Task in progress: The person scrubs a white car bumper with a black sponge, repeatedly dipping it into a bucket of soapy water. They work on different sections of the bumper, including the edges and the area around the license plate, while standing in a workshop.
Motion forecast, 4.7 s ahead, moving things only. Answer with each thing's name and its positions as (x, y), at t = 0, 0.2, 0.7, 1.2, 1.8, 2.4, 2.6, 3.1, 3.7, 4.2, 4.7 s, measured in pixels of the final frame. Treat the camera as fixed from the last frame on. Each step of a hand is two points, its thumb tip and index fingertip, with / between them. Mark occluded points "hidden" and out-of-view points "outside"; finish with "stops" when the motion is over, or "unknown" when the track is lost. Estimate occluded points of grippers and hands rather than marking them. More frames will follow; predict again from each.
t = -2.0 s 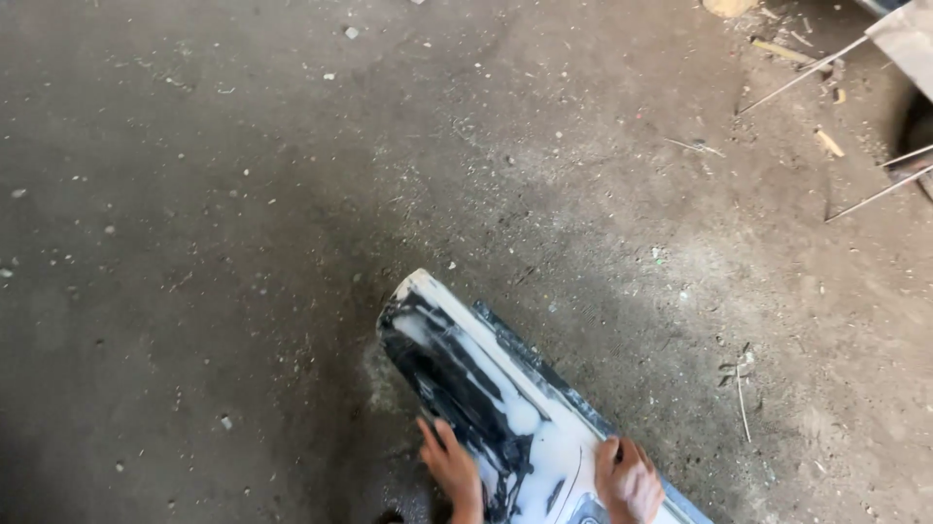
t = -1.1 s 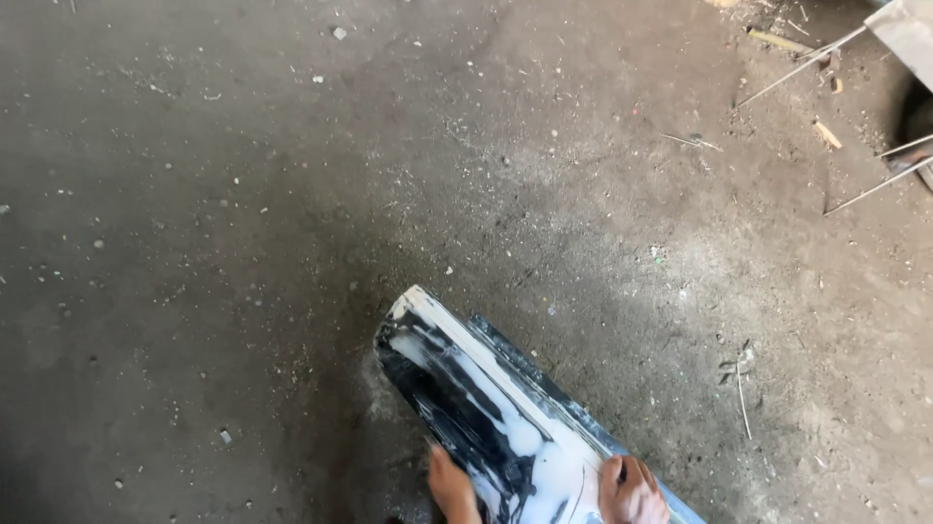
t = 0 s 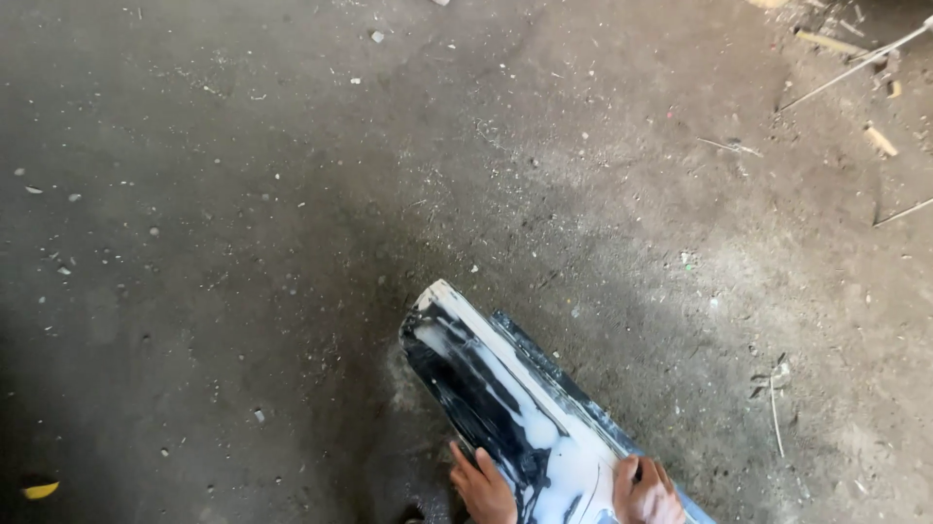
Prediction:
black sanding sponge: (466, 453) (414, 380) (434, 415) (470, 452) (449, 439) (451, 426) (477, 470) (493, 478) (451, 379) (463, 337) (451, 435)
white and black car bumper: (542, 429) (546, 441) (551, 445) (574, 467) (573, 469) (575, 468) (571, 466) (576, 470) (567, 475) (585, 477) (573, 476)
left hand: (468, 437)/(442, 437) (434, 391)/(410, 390) (441, 409)/(431, 409) (473, 447)/(454, 437) (456, 429)/(433, 421) (469, 432)/(443, 422) (481, 455)/(454, 443) (500, 474)/(469, 456) (474, 399)/(446, 371) (493, 363)/(476, 337) (454, 422)/(428, 417)
right hand: (632, 461)/(634, 467) (632, 463)/(636, 467) (636, 460)/(639, 473) (637, 454)/(639, 466) (642, 454)/(644, 469) (651, 455)/(646, 474) (644, 454)/(644, 476) (647, 453)/(645, 469) (633, 461)/(633, 468) stops

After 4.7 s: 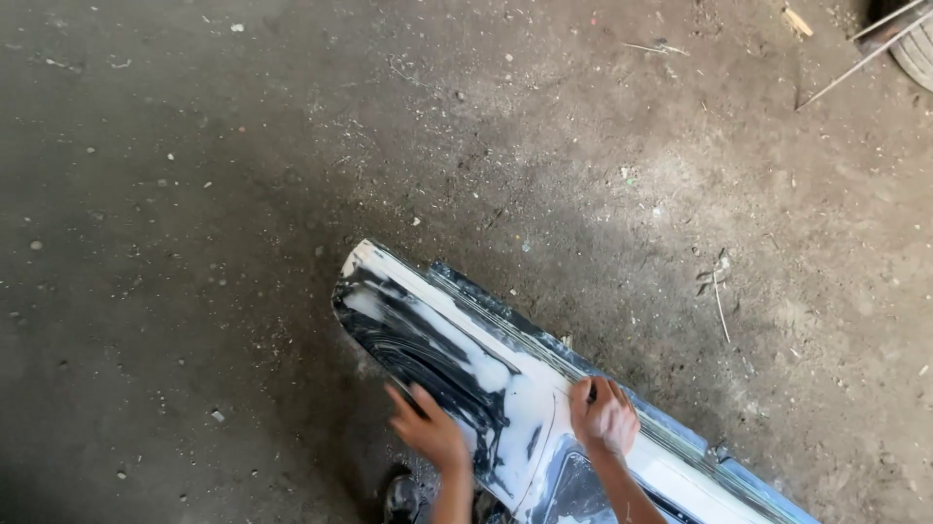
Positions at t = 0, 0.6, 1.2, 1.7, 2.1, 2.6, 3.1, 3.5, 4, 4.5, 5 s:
black sanding sponge: (407, 397) (418, 396) (446, 422) (389, 377) (387, 347) (500, 349) (497, 338) (432, 296) (363, 236) (360, 237) (393, 288)
white and black car bumper: (536, 408) (546, 415) (554, 411) (547, 401) (545, 399) (552, 406) (557, 416) (544, 414) (558, 412) (548, 411) (588, 423)
left hand: (407, 384)/(381, 385) (401, 382)/(420, 384) (421, 406)/(427, 399) (408, 389)/(389, 385) (423, 359)/(387, 352) (506, 348)/(500, 324) (504, 337)/(501, 326) (437, 302)/(433, 272) (389, 254)/(370, 226) (389, 244)/(365, 224) (408, 285)/(390, 258)
right hand: (589, 378)/(588, 387) (599, 378)/(601, 395) (607, 379)/(610, 396) (606, 376)/(604, 391) (604, 369)/(607, 389) (590, 370)/(592, 384) (593, 377)/(592, 388) (605, 381)/(600, 390) (592, 372)/(588, 379) (498, 318)/(503, 330) (493, 307)/(497, 322)

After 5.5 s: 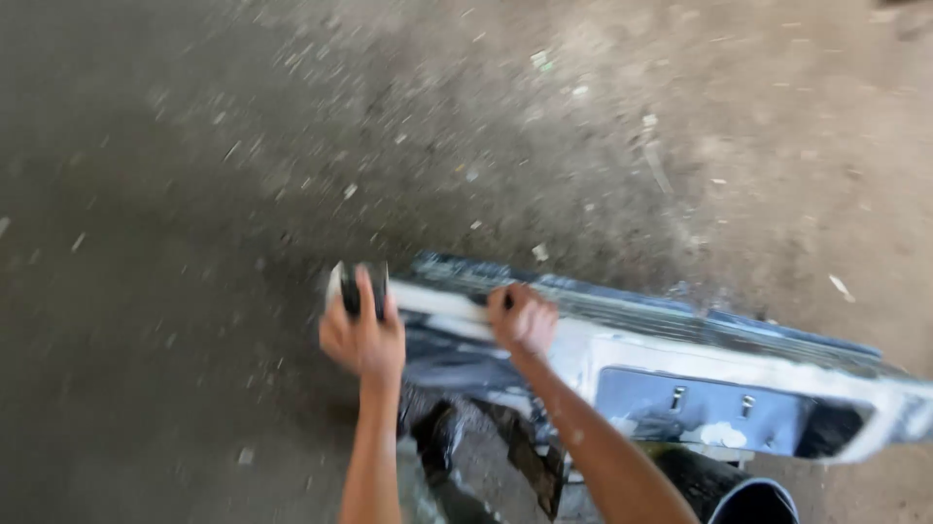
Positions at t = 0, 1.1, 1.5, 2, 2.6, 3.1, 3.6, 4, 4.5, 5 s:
black sanding sponge: (363, 288) (343, 266) (357, 266) (456, 293) (384, 265) (419, 322) (345, 289) (350, 283) (345, 286) (332, 283)
white and black car bumper: (612, 367) (572, 351) (579, 355) (589, 350) (601, 354) (589, 351) (573, 350) (568, 346) (543, 334) (557, 338)
left hand: (395, 296)/(366, 277) (375, 275)/(344, 254) (408, 278)/(381, 254) (463, 295)/(440, 271) (429, 269)/(416, 256) (428, 320)/(404, 295) (378, 293)/(349, 282) (372, 284)/(347, 272) (351, 279)/(338, 270) (334, 280)/(330, 274)
right hand: (505, 286)/(509, 299) (512, 289)/(516, 301) (512, 294)/(517, 305) (515, 282)/(513, 297) (520, 278)/(515, 289) (515, 278)/(515, 296) (518, 281)/(516, 295) (522, 286)/(521, 301) (517, 280)/(517, 289) (525, 285)/(520, 296)

